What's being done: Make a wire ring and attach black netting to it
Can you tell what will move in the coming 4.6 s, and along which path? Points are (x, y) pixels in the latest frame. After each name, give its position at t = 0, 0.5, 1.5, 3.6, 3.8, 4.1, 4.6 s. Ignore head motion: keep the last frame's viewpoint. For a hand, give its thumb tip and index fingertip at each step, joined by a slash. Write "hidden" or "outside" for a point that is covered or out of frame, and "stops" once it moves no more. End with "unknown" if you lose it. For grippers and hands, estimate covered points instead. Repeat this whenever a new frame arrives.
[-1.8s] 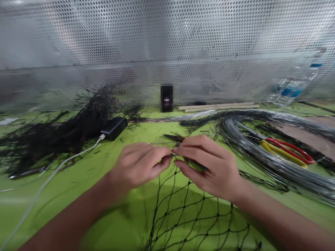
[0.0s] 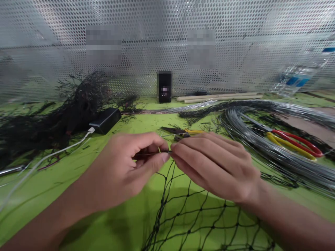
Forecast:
green-handled pliers: hidden hidden hidden (204, 183) (193, 176) (189, 176) (187, 178)
silver wire ring: (167, 151) (165, 154) (170, 155) (171, 132) (166, 131) (160, 126) (170, 132)
black netting piece: (194, 216) (193, 223) (187, 231) (154, 169) (146, 165) (137, 161) (143, 166)
left hand: (166, 154)/(168, 158) (165, 155)/(167, 163) (164, 160)/(160, 170) (141, 142)/(146, 146) (133, 141)/(141, 142) (130, 136)/(141, 137) (132, 146)/(142, 145)
right hand: (181, 156)/(171, 158) (176, 161)/(169, 159) (175, 157)/(169, 161) (205, 197)/(188, 156) (196, 191)/(183, 153) (191, 194)/(181, 153) (189, 189)/(181, 154)

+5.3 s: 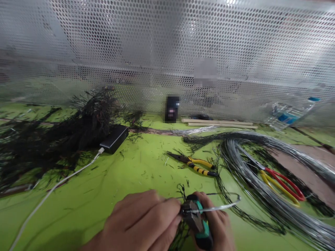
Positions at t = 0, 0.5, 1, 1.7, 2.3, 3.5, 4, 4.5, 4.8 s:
green-handled pliers: (198, 220) (195, 216) (194, 217) (194, 216) (192, 211) (213, 196) (246, 183) (214, 176) (198, 184)
silver wire ring: (209, 208) (182, 181) (175, 177) (182, 181) hidden (194, 177) (192, 181) (186, 236) (182, 231)
black netting piece: (182, 237) (179, 239) (180, 236) (182, 243) hidden (201, 233) (196, 233) (176, 250) outside
left hand: (168, 206)/(182, 208) (169, 201)/(181, 200) (171, 218)/(182, 201) (174, 205)/(189, 203) unknown
right hand: (192, 227)/(189, 197) (193, 232)/(182, 191) (190, 237)/(177, 196) (188, 227)/(181, 194) (190, 231)/(177, 197) (207, 213)/(198, 182) (249, 204)/(217, 190) (210, 175)/(195, 172) (196, 181)/(182, 183)

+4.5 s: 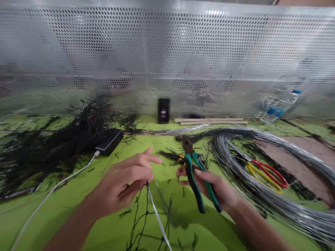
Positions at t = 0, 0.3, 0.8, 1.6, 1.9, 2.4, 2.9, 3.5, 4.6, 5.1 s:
green-handled pliers: (197, 169) (182, 177) (203, 171) (240, 169) (236, 166) (241, 167) (217, 164) (196, 161) (193, 181) (195, 185)
silver wire ring: (159, 216) (160, 216) (184, 203) (190, 184) (186, 181) (190, 182) (183, 182) (187, 210) (208, 220) (215, 228)
black netting piece: (149, 227) (155, 226) (164, 216) (173, 200) (171, 194) (169, 201) (167, 212) (160, 236) (161, 243) (161, 246)
left hand: (145, 175)/(155, 185) (156, 180)/(162, 186) (154, 170)/(158, 166) (164, 170)/(156, 174) (162, 166)/(159, 173) (158, 164)/(164, 174) (149, 159)/(152, 171) (160, 175)/(162, 198) (180, 197)/(176, 227) (186, 203)/(177, 235)
right hand: (192, 169)/(182, 168) (179, 175)/(169, 179) (200, 166)/(190, 167) (237, 173)/(228, 166) (233, 175)/(225, 163) (238, 172)/(233, 165) unknown

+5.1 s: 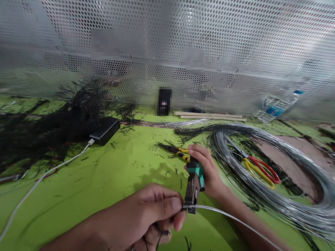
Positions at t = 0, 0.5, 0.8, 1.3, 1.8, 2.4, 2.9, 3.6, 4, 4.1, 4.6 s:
green-handled pliers: (194, 178) (194, 183) (191, 177) (203, 181) (200, 166) (191, 166) (188, 168) (193, 170) (195, 171) (194, 172) (194, 164)
silver wire ring: (220, 223) (222, 231) (218, 221) (216, 230) (192, 208) (190, 202) (199, 211) (205, 224) (206, 215) (208, 217) (210, 214)
black netting piece: (161, 241) (165, 249) (162, 248) (162, 249) (162, 232) (173, 216) (178, 218) (172, 234) (170, 226) (173, 228) outside
left hand: (190, 197)/(177, 228) (194, 203)/(180, 232) (184, 192)/(177, 220) (190, 198)/(180, 228) (171, 175)/(175, 176) (168, 175)/(159, 175) (164, 173)/(156, 180) (173, 180)/(172, 182) (178, 186)/(178, 187) (180, 187)/(178, 190) (178, 180)/(176, 174)
right hand: (187, 166)/(188, 151) (185, 168)/(184, 157) (184, 169)/(183, 153) (198, 161)/(201, 150) (192, 163)/(190, 148) (187, 170)/(182, 153) (190, 172)/(180, 154) (191, 162)/(187, 148) (194, 166)/(187, 153) (193, 169)/(187, 156) (194, 171)/(190, 160)

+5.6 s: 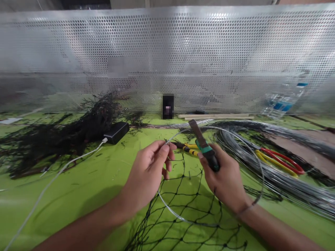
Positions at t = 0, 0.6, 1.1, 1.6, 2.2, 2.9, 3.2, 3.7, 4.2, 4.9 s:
green-handled pliers: (205, 146) (211, 144) (207, 147) (205, 156) (206, 166) (205, 159) (201, 160) (197, 165) (196, 170) (197, 160)
silver wire ring: (210, 176) (212, 173) (229, 192) (222, 203) (216, 215) (222, 207) (220, 197) (212, 187) (207, 185) (210, 181)
black netting piece: (181, 213) (182, 212) (179, 215) (176, 220) (173, 228) (176, 225) (173, 217) (176, 205) (178, 203) (177, 202)
left hand: (173, 145)/(176, 152) (170, 145)/(172, 151) (177, 149)/(179, 162) (192, 170)/(190, 192) (206, 190)/(193, 201) (192, 172)/(191, 190) (179, 155)/(180, 172) (175, 155)/(177, 174) (173, 157)/(169, 176) (171, 150)/(172, 166)
right hand: (200, 156)/(202, 156) (203, 154)/(204, 152) (202, 151)/(199, 136) (203, 154)/(198, 137) (203, 157)/(197, 141) (201, 157)/(198, 143) (205, 165)/(197, 149) (196, 173)/(189, 153) (193, 178)/(186, 157) (191, 164)/(186, 146)

